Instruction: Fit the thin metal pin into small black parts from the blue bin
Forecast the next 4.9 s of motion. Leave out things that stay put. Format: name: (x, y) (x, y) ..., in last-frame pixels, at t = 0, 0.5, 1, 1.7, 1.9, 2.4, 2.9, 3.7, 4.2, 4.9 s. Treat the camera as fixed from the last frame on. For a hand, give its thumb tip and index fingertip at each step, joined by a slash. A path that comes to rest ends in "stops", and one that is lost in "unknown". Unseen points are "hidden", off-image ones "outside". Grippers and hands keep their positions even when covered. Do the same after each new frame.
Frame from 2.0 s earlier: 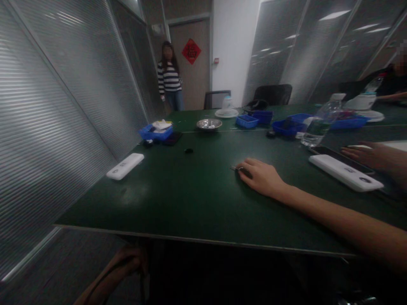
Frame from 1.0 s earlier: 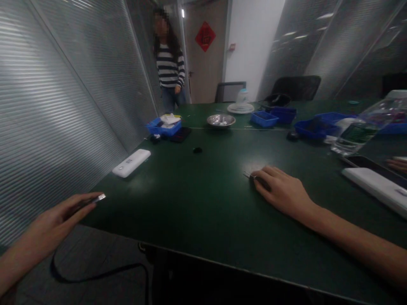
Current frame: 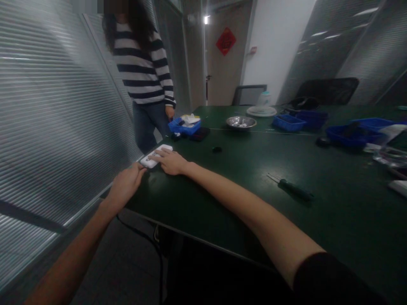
small black plastic part: (218, 150) (218, 150) (218, 150) (218, 150) (218, 150) (218, 149) (219, 150) (271, 191) stops
thin screwdriver with dark green handle: (291, 187) (291, 187) (292, 185) (293, 181) (293, 181) (293, 180) (296, 181) (299, 197) (293, 187) (295, 195)
black USB cable: (121, 221) (128, 216) (137, 181) stops
left hand: (144, 171)/(141, 171) (147, 170)/(145, 167) (209, 150)/(214, 145) (213, 142)/(212, 143) (216, 146)/(216, 145) (217, 148)/(218, 147) (219, 150)/(218, 150) (265, 190)/(270, 188) (269, 192)/(271, 177) (264, 186)/(270, 187)
right hand: (161, 165)/(150, 158) (161, 166)/(149, 158) (259, 186)/(252, 166) (297, 184)/(288, 179) (295, 183)/(288, 178) (295, 183)/(287, 178) (296, 183)/(288, 177) (293, 200)/(283, 194) (288, 189)/(280, 184) (289, 197)/(280, 191)

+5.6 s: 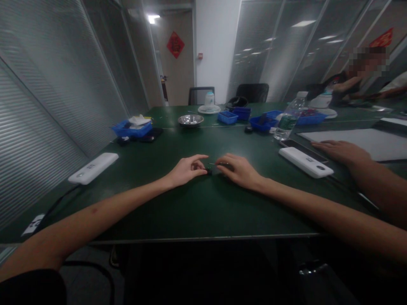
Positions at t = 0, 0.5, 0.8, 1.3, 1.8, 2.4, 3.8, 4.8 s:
small black plastic part: (209, 172) (207, 170) (181, 151) (161, 146) (192, 162) (204, 174) (192, 159) (166, 146)
left hand: (207, 172)/(210, 159) (204, 170)/(208, 168) (180, 152)/(182, 149) (162, 146)/(166, 143) (191, 164)/(194, 158) (202, 176)/(205, 172) (190, 161)/(193, 158) (166, 148)/(170, 145)
right hand: (220, 168)/(217, 166) (222, 163)/(220, 162) (222, 164)/(220, 163) (222, 165)/(220, 164) (220, 170)/(216, 167) (218, 176)/(213, 172) (223, 165)/(220, 163) (221, 166)/(220, 164)

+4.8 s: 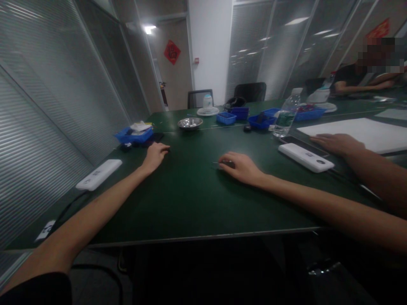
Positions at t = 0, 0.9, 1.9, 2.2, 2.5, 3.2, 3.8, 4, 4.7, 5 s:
small black plastic part: (167, 150) (206, 171) (206, 169) (209, 170) (198, 162) (163, 149) (164, 148) (177, 153) (206, 174) (207, 177)
thin screwdriver with dark green handle: (229, 164) (225, 171) (229, 163) (229, 164) (229, 164) (228, 165) (228, 165) (228, 166) (227, 173) (227, 176)
left hand: (167, 151)/(171, 149) (203, 173)/(208, 167) (204, 171)/(208, 164) (207, 173)/(213, 170) (195, 164)/(200, 160) (161, 151)/(166, 148) (165, 151)/(166, 146) (176, 155)/(178, 148) (205, 178)/(209, 170) (206, 180)/(208, 174)
right hand: (222, 166)/(220, 164) (219, 175)/(215, 171) (222, 165)/(220, 163) (222, 166)/(220, 163) (222, 166)/(221, 164) (221, 167)/(220, 164) (221, 168)/(220, 165) (221, 169)/(219, 166) (221, 177)/(216, 173) (221, 180)/(215, 176)

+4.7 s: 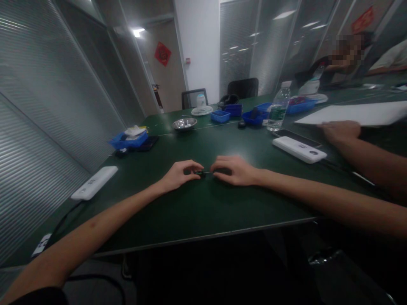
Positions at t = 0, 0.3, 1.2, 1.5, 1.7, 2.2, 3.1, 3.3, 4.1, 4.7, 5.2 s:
small black plastic part: (201, 174) (202, 176) (202, 171) (201, 171) (192, 163) (164, 153) (200, 170) (202, 172) (202, 170) (177, 155) (162, 151)
thin screwdriver with dark green handle: (222, 171) (222, 174) (223, 163) (223, 163) (222, 164) (222, 166) (220, 169) (220, 170) (223, 163) stops
left hand: (200, 178)/(204, 170) (201, 180)/(203, 174) (200, 174)/(201, 170) (199, 173)/(203, 170) (190, 166)/(193, 162) (166, 155)/(166, 151) (196, 171)/(203, 165) (197, 172)/(203, 168) (199, 170)/(199, 168) (176, 157)/(176, 152) (162, 154)/(163, 151)
right hand: (216, 176)/(212, 172) (216, 179)/(211, 175) (217, 167)/(215, 164) (217, 166)/(215, 164) (217, 167)/(215, 165) (216, 168)/(215, 165) (215, 174)/(211, 169) (215, 174)/(211, 170) (217, 165)/(217, 162) stops

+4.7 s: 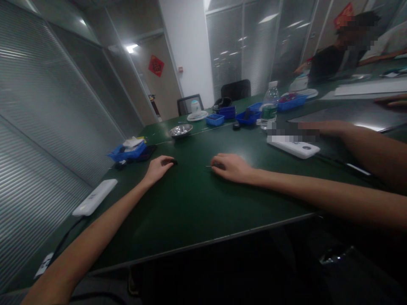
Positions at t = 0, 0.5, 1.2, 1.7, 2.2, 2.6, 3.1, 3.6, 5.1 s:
small black plastic part: (175, 162) (160, 159) (201, 176) (200, 175) (183, 163) (158, 159) (204, 178) (201, 177) (166, 160)
thin screwdriver with dark green handle: (219, 166) (219, 167) (218, 173) (217, 169) (219, 167) (218, 167) (218, 175) (217, 170) (218, 167)
left hand: (174, 164)/(174, 160) (160, 162)/(161, 159) (197, 178)/(201, 175) (198, 177)/(202, 171) (180, 165)/(182, 162) (158, 162)/(159, 158) (199, 181)/(205, 176) (198, 179)/(203, 166) (165, 164)/(166, 160)
right hand: (214, 170)/(213, 167) (214, 170)/(213, 167) (212, 178)/(208, 175) (212, 172)/(210, 169) (214, 171)/(213, 168) (213, 171)/(213, 168) (212, 180)/(207, 176) (212, 173)/(205, 169) (213, 169)/(210, 166)

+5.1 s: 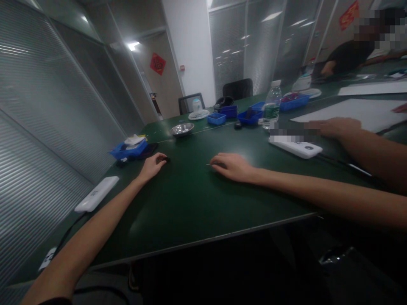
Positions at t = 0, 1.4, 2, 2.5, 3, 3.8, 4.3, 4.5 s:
small black plastic part: (167, 158) (167, 160) (169, 159) (169, 159) (175, 162) (199, 177) stops
thin screwdriver with dark green handle: (219, 165) (220, 167) (220, 167) (219, 169) (221, 169) (217, 174) stops
left hand: (167, 162)/(167, 158) (166, 158)/(169, 156) (167, 160)/(169, 158) (168, 162)/(170, 158) (171, 164)/(174, 160) (196, 179)/(201, 174) (196, 177)/(202, 174) (198, 174)/(204, 172)
right hand: (215, 168)/(212, 165) (214, 169)/(212, 167) (214, 169)/(212, 167) (215, 170)/(212, 169) (215, 170)/(212, 169) (212, 177)/(208, 175) stops

